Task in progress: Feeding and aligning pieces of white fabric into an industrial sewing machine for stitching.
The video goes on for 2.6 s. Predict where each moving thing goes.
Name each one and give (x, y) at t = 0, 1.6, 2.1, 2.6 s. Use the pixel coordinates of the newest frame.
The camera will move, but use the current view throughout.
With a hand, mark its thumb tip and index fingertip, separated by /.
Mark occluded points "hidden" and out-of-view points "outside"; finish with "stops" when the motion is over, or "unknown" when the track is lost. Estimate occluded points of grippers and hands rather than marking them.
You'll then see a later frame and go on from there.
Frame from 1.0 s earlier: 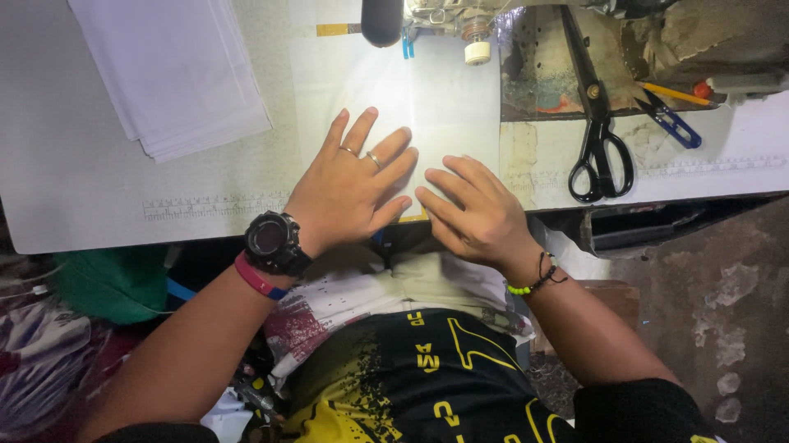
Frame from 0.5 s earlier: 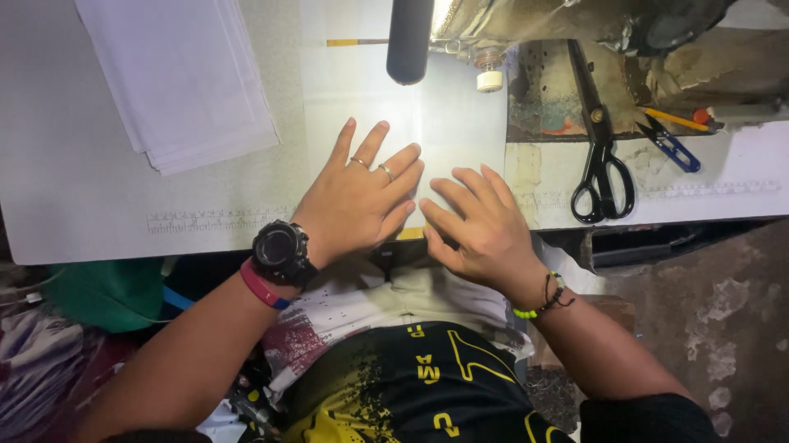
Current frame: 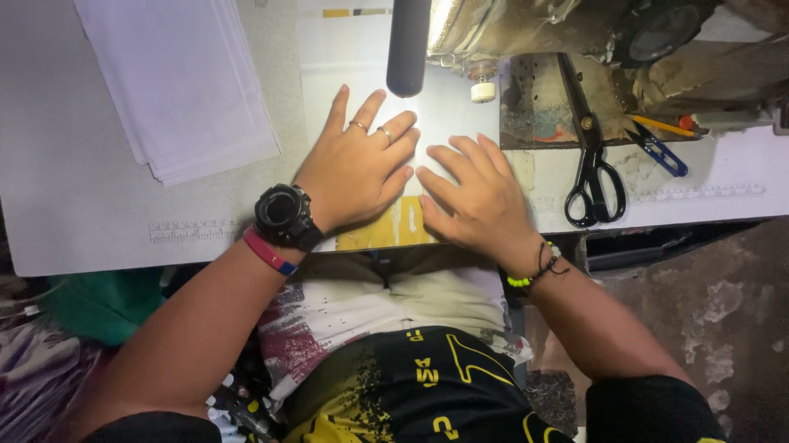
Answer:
right hand: (424, 192)/(425, 176) (665, 146)/(711, 117) (670, 149)/(733, 115) (730, 165)/(774, 165)

